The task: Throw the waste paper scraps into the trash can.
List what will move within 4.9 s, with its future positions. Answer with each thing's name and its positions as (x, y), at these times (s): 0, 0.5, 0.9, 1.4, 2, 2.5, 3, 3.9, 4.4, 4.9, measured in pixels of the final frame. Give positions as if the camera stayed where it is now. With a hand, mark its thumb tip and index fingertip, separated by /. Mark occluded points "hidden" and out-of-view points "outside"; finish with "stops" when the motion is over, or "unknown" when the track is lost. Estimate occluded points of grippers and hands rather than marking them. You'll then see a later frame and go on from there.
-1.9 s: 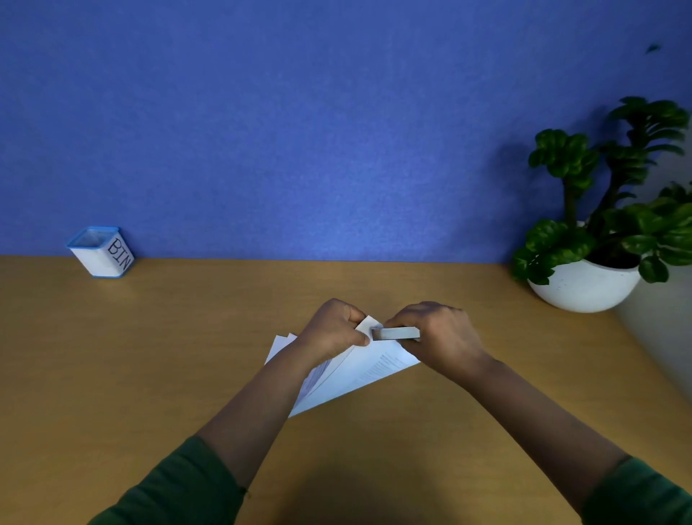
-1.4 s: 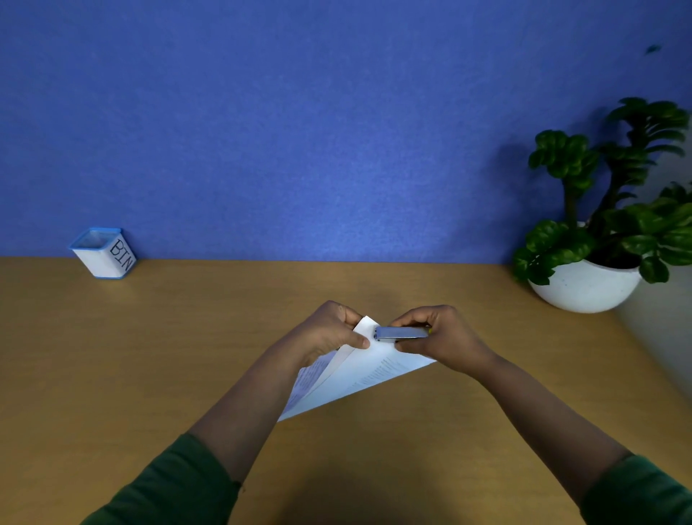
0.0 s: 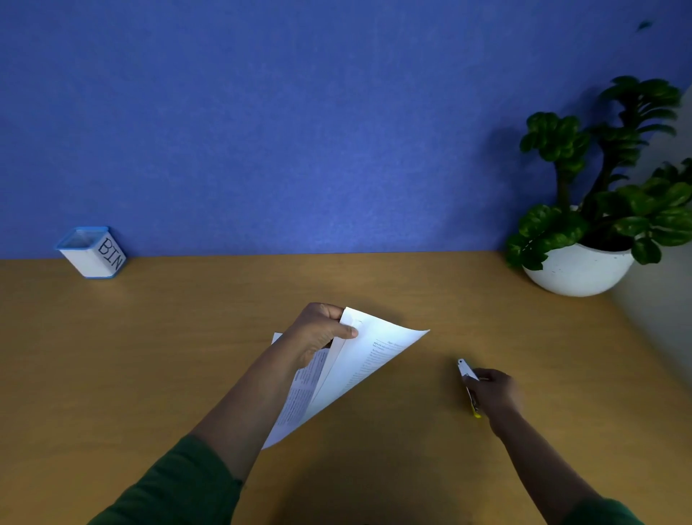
stack of printed white paper sheets: (335, 368) (334, 369) (339, 373) (338, 371) (340, 366) (344, 365) (340, 359) (389, 295) (364, 347) (360, 336)
left hand: (354, 334)/(359, 322) (356, 334)/(359, 323) (374, 336)/(379, 324) (371, 334)/(377, 325) (373, 323)/(376, 314) (371, 321)/(379, 316) (373, 315)/(374, 317) (328, 233)/(322, 237) (306, 288)/(288, 285) (280, 331)/(274, 324)
right hand: (463, 377)/(469, 373) (472, 373)/(478, 371) (379, 331)/(382, 324) (379, 324)/(380, 327) (374, 323)/(381, 316) (384, 316)/(384, 324) (381, 316)/(381, 323) (444, 332)/(437, 327) (410, 342)/(418, 352) (387, 331)/(386, 334)

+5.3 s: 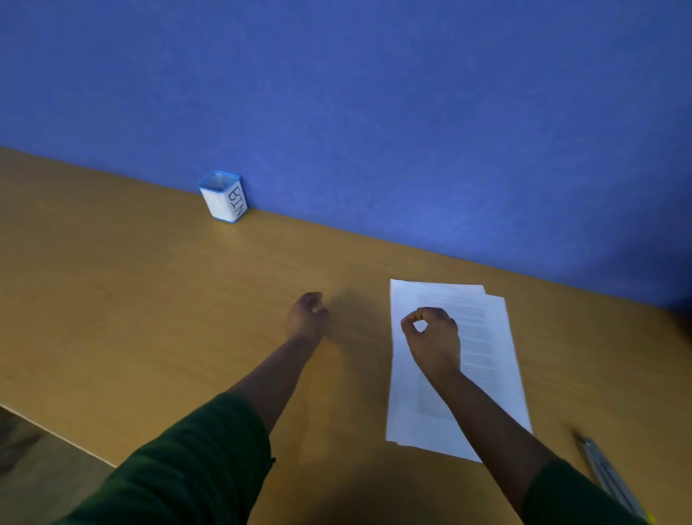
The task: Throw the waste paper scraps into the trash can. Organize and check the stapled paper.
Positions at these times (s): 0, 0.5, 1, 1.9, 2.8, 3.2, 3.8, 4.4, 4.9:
stack of printed white paper sheets: (463, 366) (463, 366) (463, 366) (463, 366) (463, 366) (463, 366) (455, 369) (453, 355) (445, 292)
left hand: (321, 311)/(319, 298) (220, 289)/(213, 268) (205, 260)/(202, 243) (210, 248)/(207, 233) (296, 277)/(296, 257) (389, 342)/(374, 316) (447, 373)/(393, 334) (421, 363)/(424, 351) (421, 318)/(413, 313)
right hand: (408, 320)/(407, 322) (265, 247)/(268, 248) (218, 183)/(221, 188) (223, 170)/(224, 173) (372, 253)/(377, 250) (482, 370)/(492, 357) (467, 426)/(503, 387) (460, 407)/(500, 374) (469, 342)/(462, 336)

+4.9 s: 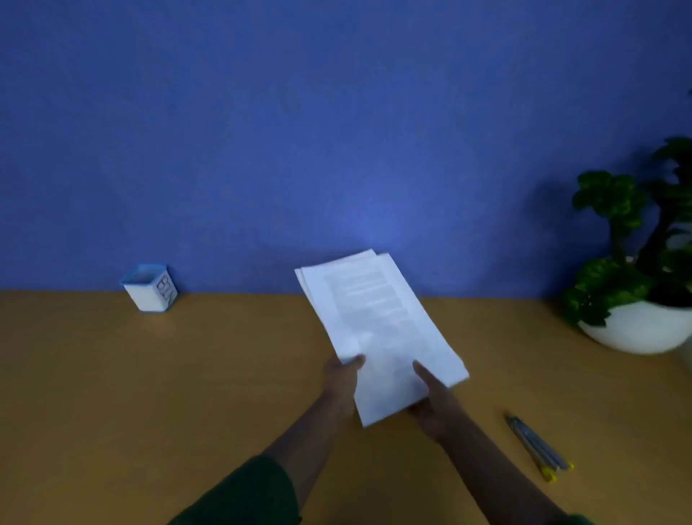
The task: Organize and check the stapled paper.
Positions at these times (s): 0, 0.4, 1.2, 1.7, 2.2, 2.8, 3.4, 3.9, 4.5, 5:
stack of printed white paper sheets: (378, 330) (380, 348) (385, 374) (390, 369) (390, 334) (378, 325) (376, 336) (389, 351) (384, 368) (391, 367)
metal stapler with yellow tips: (537, 446) (537, 446) (537, 446) (537, 446) (537, 446) (537, 446) (537, 446) (537, 446) (537, 446) (517, 440)
left hand: (364, 358)/(357, 356) (335, 369)/(332, 363) (314, 379)/(315, 361) (315, 380)/(318, 367) (342, 386)/(339, 376) (328, 353)/(330, 338) (326, 378)/(330, 363) (324, 374)/(319, 373) (380, 437)/(370, 428) (381, 434)/(372, 430)
right hand: (406, 367)/(401, 363) (433, 391)/(436, 383) (442, 388)/(450, 371) (441, 390)/(455, 369) (413, 389)/(414, 384) (415, 357)/(415, 347) (414, 390)/(410, 380) (413, 410)/(418, 404) (429, 408)/(460, 393) (518, 441)/(528, 438)

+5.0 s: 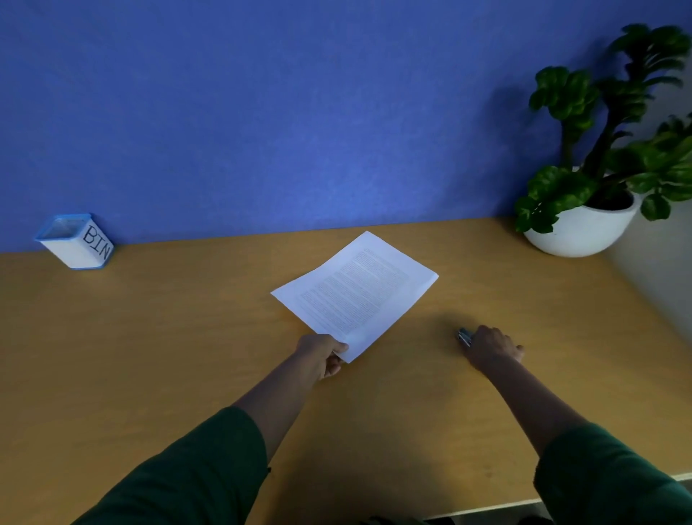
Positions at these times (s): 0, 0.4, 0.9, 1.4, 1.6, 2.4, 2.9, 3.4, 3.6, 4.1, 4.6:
stack of printed white paper sheets: (356, 293) (354, 296) (352, 293) (354, 296) (355, 295) (354, 299) (350, 299) (352, 296) (353, 295) (355, 294) (351, 259)
metal stapler with yellow tips: (471, 341) (394, 313) (390, 324) (378, 342) (385, 341) (349, 376) (349, 376) (402, 349) (454, 343) (475, 356) (475, 356)
left hand: (349, 353)/(340, 351) (343, 356)/(333, 349) (336, 351)/(327, 346) (336, 355)/(327, 349) (338, 355)/(328, 348) (336, 356)/(327, 346) (336, 356)/(327, 351) (325, 348)/(318, 344) (323, 346)/(318, 341) (335, 358)/(326, 344) (297, 240)/(312, 228)
right hand: (472, 341)/(481, 338) (394, 305)/(391, 304) (395, 318)/(385, 323) (376, 339)/(366, 330) (361, 332)/(375, 326) (336, 345)/(331, 369) (338, 346)/(335, 363) (390, 337)/(388, 355) (442, 341)/(461, 342) (441, 337)/(465, 321) (380, 301)/(400, 274)

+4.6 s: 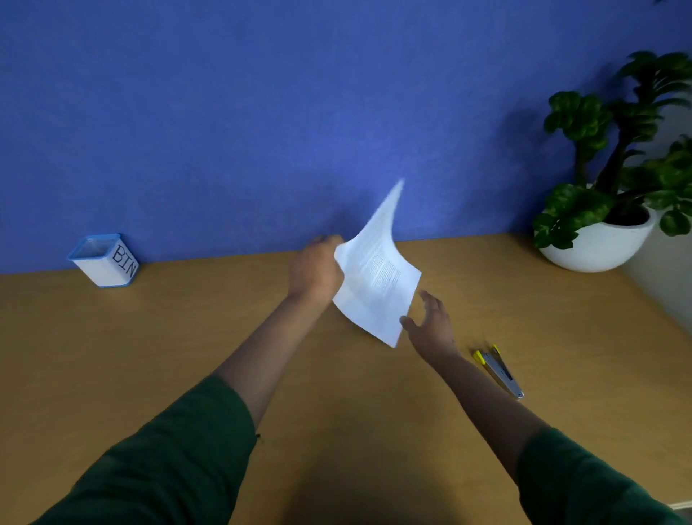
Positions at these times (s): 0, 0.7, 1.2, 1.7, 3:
stack of printed white paper sheets: (375, 276) (370, 278) (386, 289) (417, 290) (425, 291)
metal stapler with yellow tips: (500, 371) (500, 371) (500, 371) (500, 371) (525, 311)
left hand: (324, 257)/(337, 246) (300, 207)/(306, 198) (346, 298)/(347, 302) (387, 336)/(382, 329) (385, 325)/(372, 304)
right hand: (403, 317)/(421, 290) (401, 325)/(401, 320) (434, 327)/(432, 329) (463, 310)/(465, 311) (498, 302)/(519, 269)

